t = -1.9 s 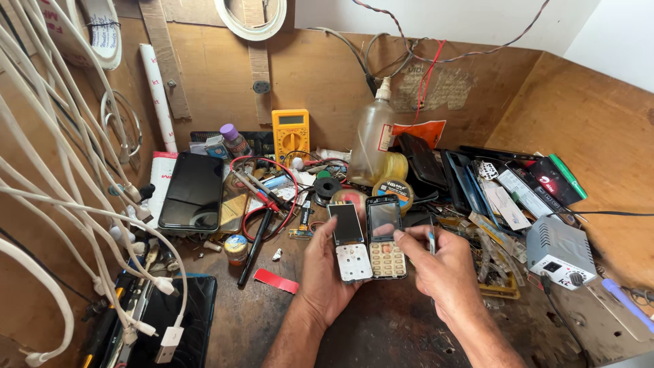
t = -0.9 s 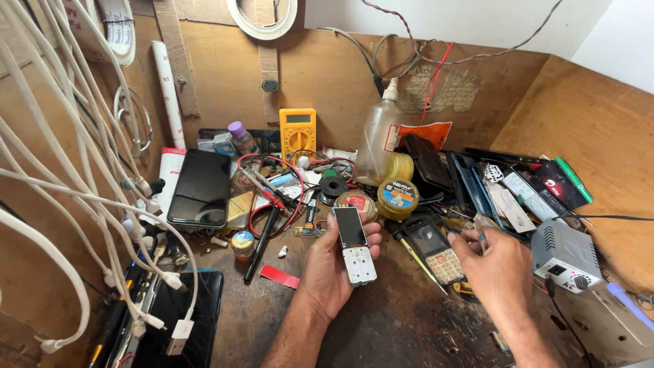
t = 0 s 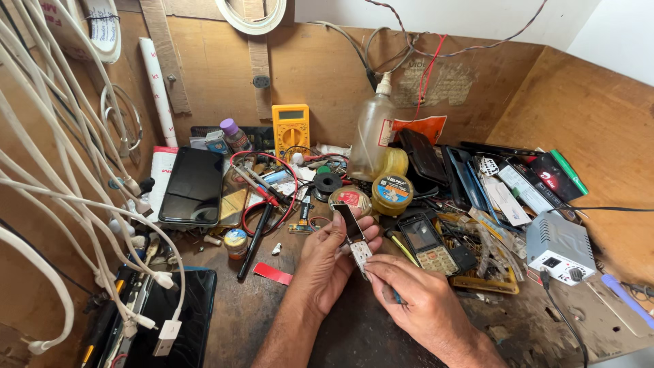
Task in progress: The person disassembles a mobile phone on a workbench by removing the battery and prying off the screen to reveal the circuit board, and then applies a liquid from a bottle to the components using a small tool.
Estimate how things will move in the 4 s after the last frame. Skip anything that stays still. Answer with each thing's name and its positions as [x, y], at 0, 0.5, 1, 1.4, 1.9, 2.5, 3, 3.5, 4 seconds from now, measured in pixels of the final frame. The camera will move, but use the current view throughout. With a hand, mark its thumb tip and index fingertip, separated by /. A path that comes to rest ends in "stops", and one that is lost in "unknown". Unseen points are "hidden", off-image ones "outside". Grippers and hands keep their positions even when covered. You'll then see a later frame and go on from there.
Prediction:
phone circuit board with screen: [355, 240] [357, 242] [360, 244] [359, 243] [355, 239] [361, 245] [359, 247] [359, 246] [366, 251]
flat metal pry tool: [396, 295] [396, 276] [399, 271] [388, 283] [389, 277] [391, 270] [395, 257] [397, 270] [400, 262]
left hand: [338, 213]/[362, 214] [337, 212]/[365, 213] [339, 212]/[368, 213] [336, 213]/[366, 215] [332, 210]/[364, 213] [342, 213]/[371, 221] [342, 215]/[367, 222] [339, 215]/[364, 221] [349, 218]/[373, 226]
right hand: [375, 279]/[372, 264] [376, 269]/[382, 256] [374, 270]/[377, 258] [369, 274]/[371, 258] [367, 277]/[371, 265] [379, 265]/[381, 252] [372, 264]/[371, 245] [370, 268]/[373, 260] [384, 259]/[381, 250]

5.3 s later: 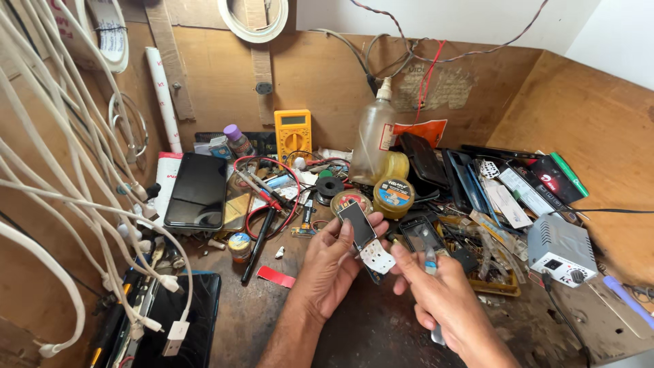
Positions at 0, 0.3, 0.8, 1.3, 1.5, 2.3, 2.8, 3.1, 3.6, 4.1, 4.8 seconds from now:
white keypad dome sheet: [377, 258] [383, 259] [378, 258] [371, 257] [371, 256] [377, 258] [376, 261] [377, 265] [410, 233] [352, 236] [353, 233]
flat metal pry tool: [431, 270] [430, 254] [423, 262] [401, 277] [399, 280] [417, 253] [420, 267] [422, 269] [469, 237] [396, 226] [435, 227]
left hand: [347, 220]/[364, 209] [373, 239]/[371, 225] [368, 241]/[367, 227] [363, 240]/[363, 226] [363, 240]/[362, 227] [358, 235]/[364, 227] [361, 237]/[364, 226] [360, 237]/[364, 227] [355, 228]/[360, 222] [318, 212]/[359, 218] [346, 222]/[351, 221]
right hand: [403, 253]/[390, 267] [392, 249]/[394, 254] [386, 254]/[390, 253] [381, 259]/[387, 256] [380, 260]/[386, 256] [380, 252]/[386, 249] [382, 258]/[388, 256] [384, 261]/[388, 257] [418, 232]/[423, 233] [357, 233]/[363, 232] [388, 223]/[398, 220]

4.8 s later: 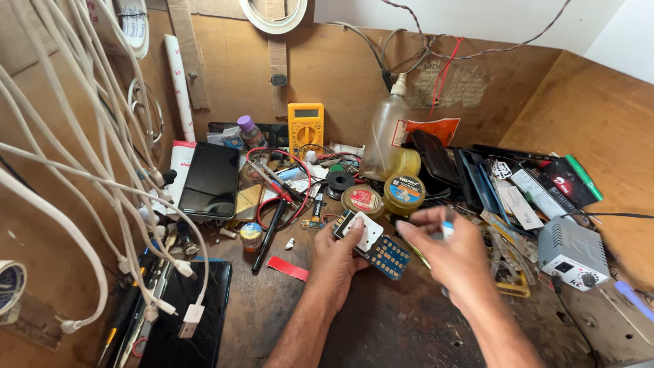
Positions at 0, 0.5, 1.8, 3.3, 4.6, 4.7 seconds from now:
phone circuit board with screen: [371, 245] [372, 244] [341, 268] stops
white keypad dome sheet: [365, 232] [360, 232] [321, 268] stops
flat metal pry tool: [448, 229] [476, 274] [369, 249] [390, 260] stops
translucent plastic bottle: [386, 137] [386, 137] [386, 137] [385, 99] [320, 199] [322, 202]
bottle nozzle cap: [400, 85] [400, 85] [400, 85] [392, 46] [324, 135] [327, 139]
left hand: [358, 221]/[362, 220] [362, 226]/[360, 226] [340, 279]/[315, 239] [401, 112]/[366, 76] [352, 215]/[287, 163] [353, 219]/[287, 167]
right hand: [399, 224]/[410, 221] [434, 265]/[437, 269] [384, 252]/[376, 228] [422, 226]/[421, 213] [439, 238]/[440, 235] [437, 238]/[439, 235]

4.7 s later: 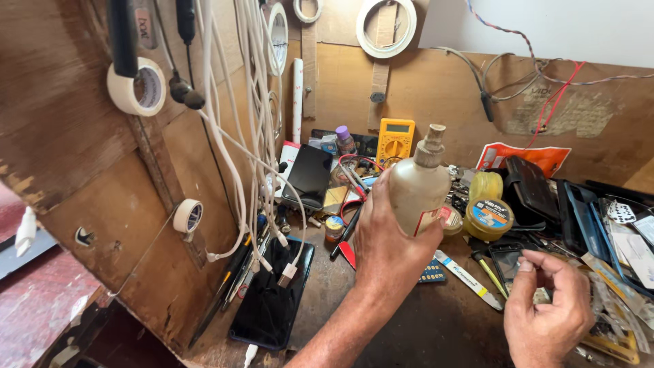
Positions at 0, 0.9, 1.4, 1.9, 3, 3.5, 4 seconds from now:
translucent plastic bottle: [416, 199] [357, 212] stops
bottle nozzle cap: [431, 145] [363, 164] stops
small worn cleaning brush: hidden hidden hidden hidden hidden [287, 153] [337, 203]
left hand: [441, 221]/[390, 165] [386, 224]/[335, 184] [305, 258]/[298, 204] [277, 223]/[279, 219] [313, 185]/[298, 186] [294, 158]/[295, 155] [300, 171]/[314, 159]
right hand: [528, 267]/[531, 263] [532, 264]/[535, 263] [534, 264]/[538, 257] [531, 264]/[535, 258] [530, 269]/[533, 261] [532, 270]/[535, 262] [557, 260]/[565, 248]

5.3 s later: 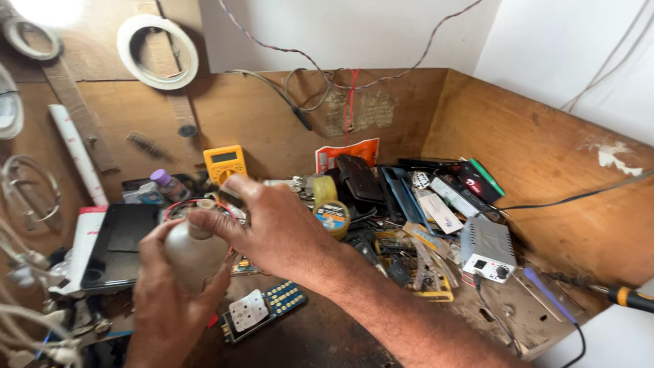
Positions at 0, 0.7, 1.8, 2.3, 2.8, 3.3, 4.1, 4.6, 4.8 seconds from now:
translucent plastic bottle: [194, 261] [198, 251] [190, 249] [206, 249] [220, 249] [220, 252] [211, 249] [219, 248] [223, 248]
bottle nozzle cap: [203, 217] hidden [193, 217] [219, 208] [229, 223] [242, 217] [381, 224] [378, 226] [376, 227]
small worn cleaning brush: [189, 172] [142, 199] [149, 182] [182, 175] [174, 186] [178, 183] [386, 182] [303, 218] [287, 230]
left hand: [229, 264]/[173, 220] [244, 252]/[190, 217] [233, 248]/[177, 211] [244, 252]/[194, 220] [249, 258]/[200, 221] [251, 257]/[201, 222] [247, 253]/[196, 219] [250, 258]/[203, 218] [255, 263]/[206, 216]
right hand: [184, 214]/[219, 184] [183, 229]/[202, 203] [178, 247]/[184, 198] [188, 234]/[217, 186] [193, 243]/[206, 209] [204, 236]/[218, 207] [374, 213]/[400, 201] [341, 229]/[331, 215] [326, 233]/[320, 220]

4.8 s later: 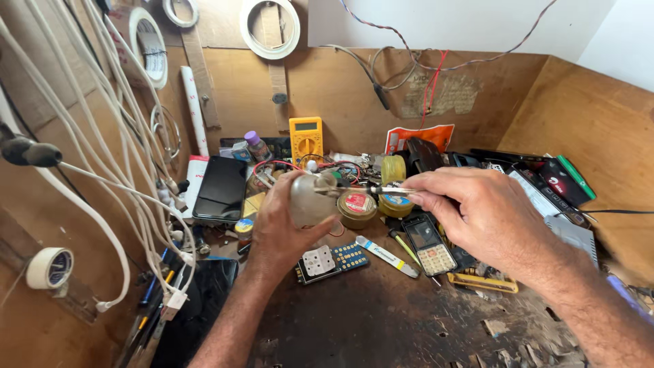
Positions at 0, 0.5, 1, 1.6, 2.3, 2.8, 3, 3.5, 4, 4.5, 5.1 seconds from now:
translucent plastic bottle: [310, 201] [320, 188] [314, 168] [314, 173] [311, 174] [313, 178] [313, 179] [313, 180] [313, 182] [322, 169] [341, 158]
small worn cleaning brush: [376, 190] [405, 174] [402, 191] [402, 188] [406, 175] [405, 174] [406, 175] [407, 176] [406, 179] [422, 156] [469, 172]
left hand: [336, 219]/[300, 171] [345, 221]/[331, 156] [326, 194]/[362, 155] [333, 206]/[355, 153] [335, 208]/[333, 144] [335, 210]/[331, 146] [336, 211]/[332, 148] [337, 213]/[333, 150] [338, 215]/[332, 153] [349, 199]/[326, 139] [378, 178]/[348, 125]
right hand: [415, 198]/[409, 186] [448, 186]/[440, 173] [438, 204]/[424, 187] [434, 195]/[423, 181] [438, 173]/[433, 189] [432, 178]/[436, 174] [434, 177]/[428, 175] [433, 180]/[434, 177] [434, 179]/[430, 180] [457, 169]/[440, 177] [460, 197]/[469, 199]

